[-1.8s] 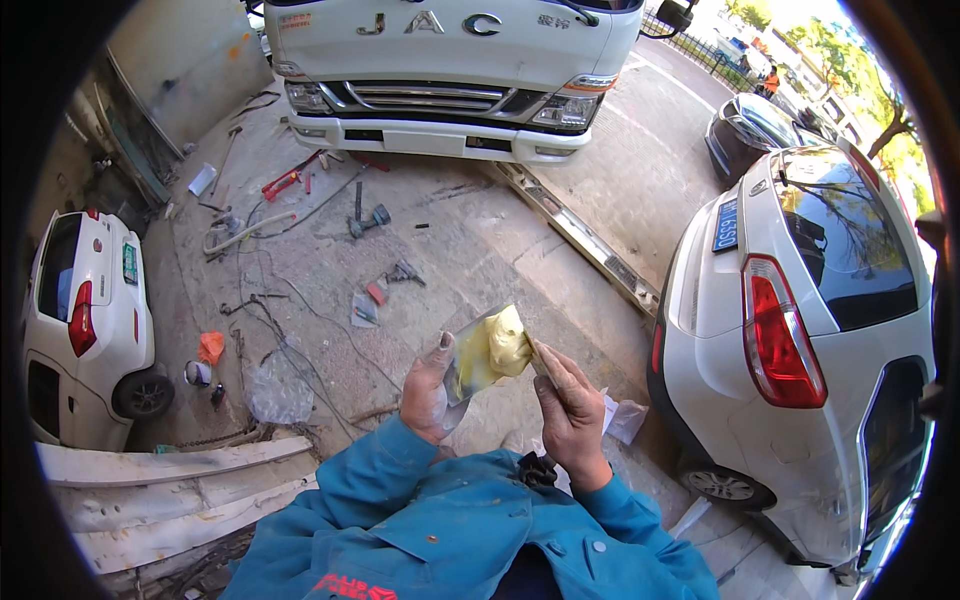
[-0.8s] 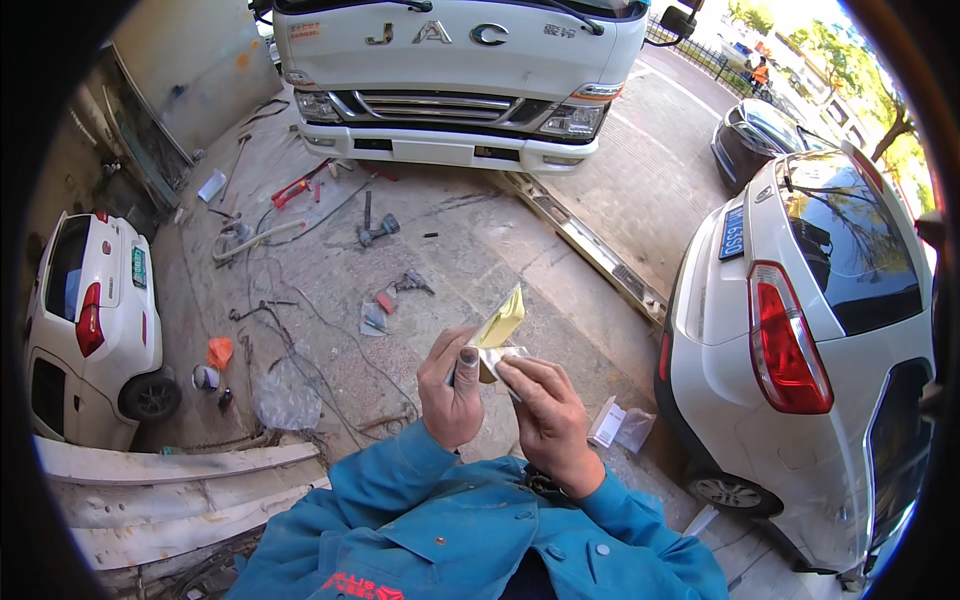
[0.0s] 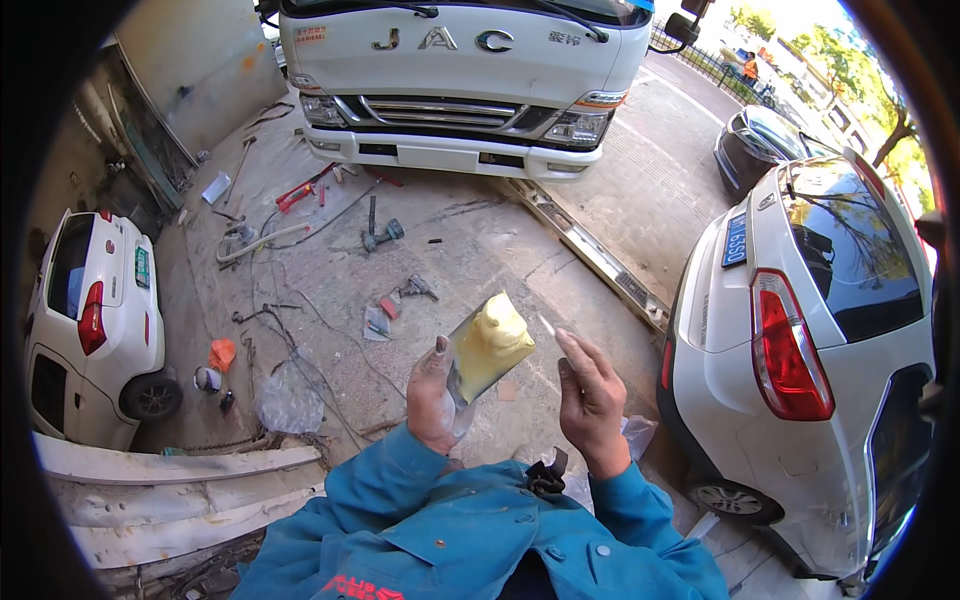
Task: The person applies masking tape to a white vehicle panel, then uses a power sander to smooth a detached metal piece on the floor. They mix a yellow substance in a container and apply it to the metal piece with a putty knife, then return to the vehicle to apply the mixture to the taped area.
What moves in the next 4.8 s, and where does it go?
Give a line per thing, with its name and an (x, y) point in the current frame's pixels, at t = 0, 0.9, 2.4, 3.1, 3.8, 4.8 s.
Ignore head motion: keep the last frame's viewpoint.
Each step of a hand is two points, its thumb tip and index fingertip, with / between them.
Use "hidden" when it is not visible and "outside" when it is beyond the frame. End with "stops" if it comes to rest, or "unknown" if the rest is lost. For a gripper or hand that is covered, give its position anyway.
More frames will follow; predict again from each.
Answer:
metal mixing blade with yellow putty: (487, 348) (499, 350) (476, 317) (472, 321) (480, 340) (479, 338)
metal putty spreader: (549, 328) (536, 350) (498, 352) (499, 370) (530, 321) (561, 305)
left hand: (437, 338)/(479, 326) (487, 371)/(491, 341) (419, 328)/(461, 317) (434, 335)/(456, 318) (429, 329)/(473, 318) (421, 318)/(464, 312)
right hand: (554, 369)/(548, 337) (544, 368)/(536, 342) (510, 393)/(477, 375) (536, 386)/(522, 363) (531, 366)/(512, 334) (577, 337)/(579, 291)

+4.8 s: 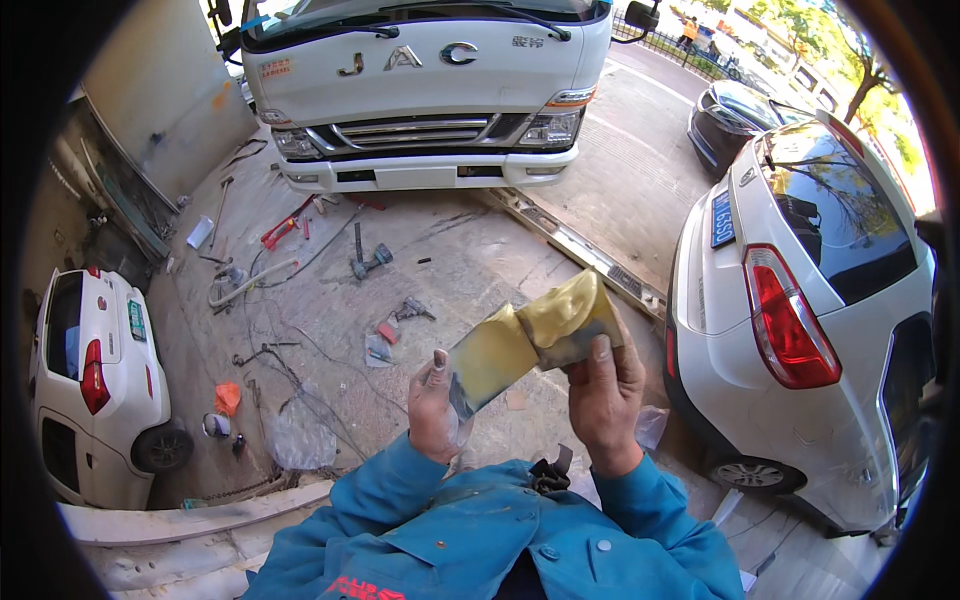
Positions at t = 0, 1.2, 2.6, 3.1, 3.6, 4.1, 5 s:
metal mixing blade with yellow putty: (490, 360) (412, 323) (272, 250) (214, 246) (187, 243) (163, 197) (166, 179)
metal putty spreader: (570, 319) (418, 360) (282, 249) (221, 194) (181, 209) (162, 190) (169, 161)
left hand: (431, 348)/(472, 336) (389, 350)/(403, 326) (266, 269)/(275, 266) (190, 265)/(209, 256) (170, 258)/(183, 251) (155, 204)/(160, 208) (154, 187)/(164, 180)
right hand: (589, 349)/(586, 303) (443, 382)/(424, 357) (308, 258)/(282, 243) (227, 187)/(225, 186) (194, 217)/(174, 212) (173, 189)/(162, 186) (176, 161)/(168, 158)

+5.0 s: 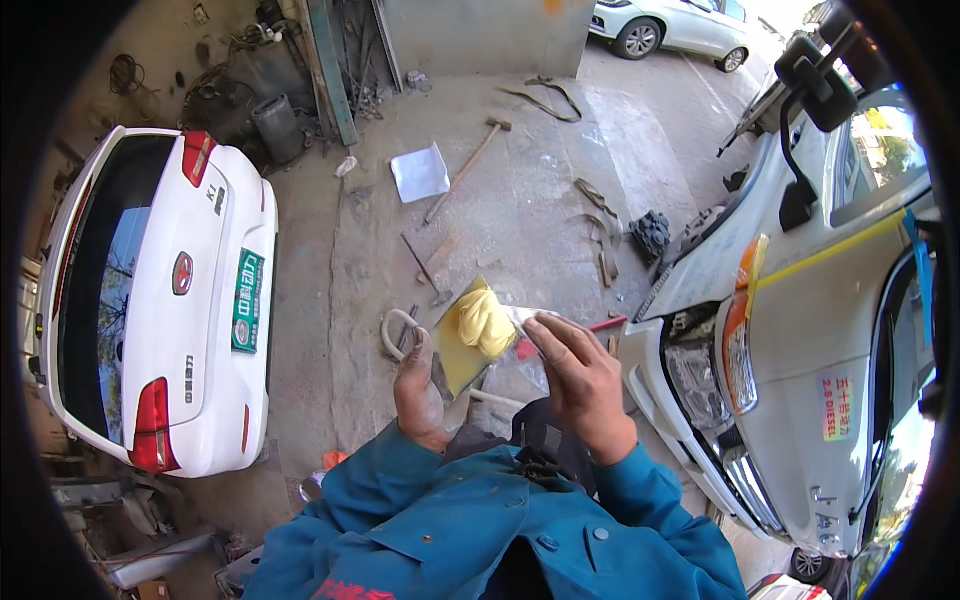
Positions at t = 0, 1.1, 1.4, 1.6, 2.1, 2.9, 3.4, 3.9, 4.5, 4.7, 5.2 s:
metal mixing blade with yellow putty: (471, 336) (529, 56) (543, 43) (570, 72) (604, 80) (644, 72) (663, 130) (706, 159) (724, 152) (703, 160) (723, 159)
metal putty spreader: (523, 318) (530, 77) (557, 71) (622, 46) (633, 69) (616, 91) (681, 146) (685, 160) (710, 158) (736, 176) (712, 143)
left hand: (414, 331)/(457, 313) (517, 55)/(519, 64) (517, 35)/(530, 48) (538, 51)/(551, 66) (588, 57)/(604, 82) (630, 55)/(639, 75) (656, 99)/(670, 127) (693, 125)/(697, 152) (718, 127)/(720, 155) (709, 139)/(708, 164) (713, 133)/(711, 154)
right hand: (549, 356)/(531, 322) (545, 90)/(537, 73) (576, 82)/(568, 68) (627, 54)/(633, 45) (617, 80)/(625, 59) (615, 110)/(624, 91) (662, 147)/(680, 135) (667, 171)/(685, 154) (698, 166)/(718, 163) (719, 167)/(737, 178) (686, 142)/(711, 130)

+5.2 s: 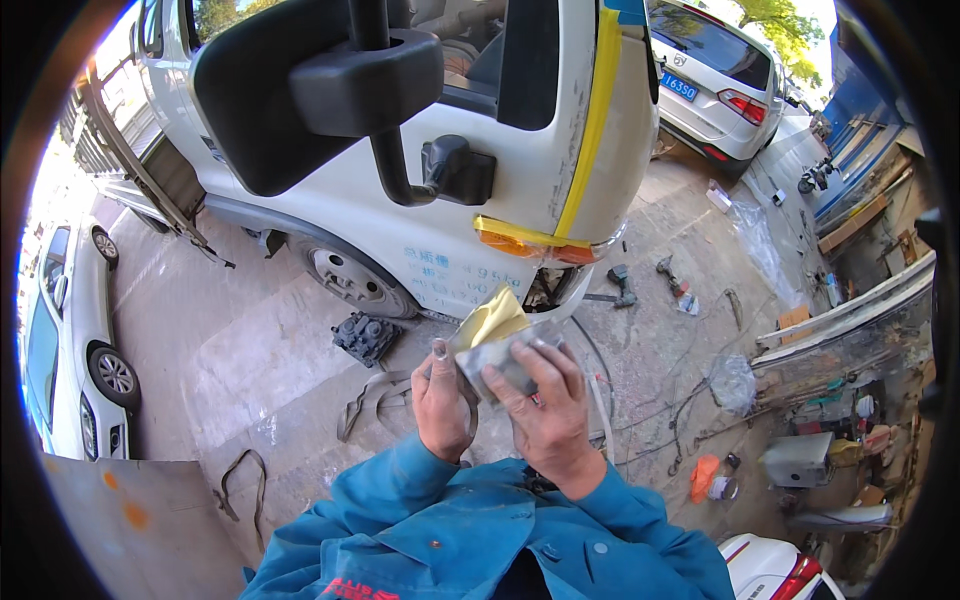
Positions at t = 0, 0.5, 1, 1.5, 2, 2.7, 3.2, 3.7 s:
metal mixing blade with yellow putty: (487, 325) (508, 354) (471, 326) (484, 353) (407, 313) (377, 296) (354, 284) (366, 258)
metal putty spreader: (507, 358) (557, 337) (535, 372) (557, 345) (571, 324) (542, 249) (541, 246) (541, 222)
left hand: (433, 345)/(474, 344) (489, 388)/(495, 355) (417, 337)/(456, 317) (426, 343)/(467, 330) (359, 322)/(388, 307) (344, 274)/(369, 281) (331, 241)/(352, 248) (333, 244)/(356, 250)
right hand: (517, 400)/(492, 367) (564, 360)/(554, 340) (565, 390)/(561, 362) (571, 392)/(564, 356) (579, 344)/(577, 320) (551, 253)/(550, 247) (554, 246)/(554, 240) (529, 208)/(542, 209)

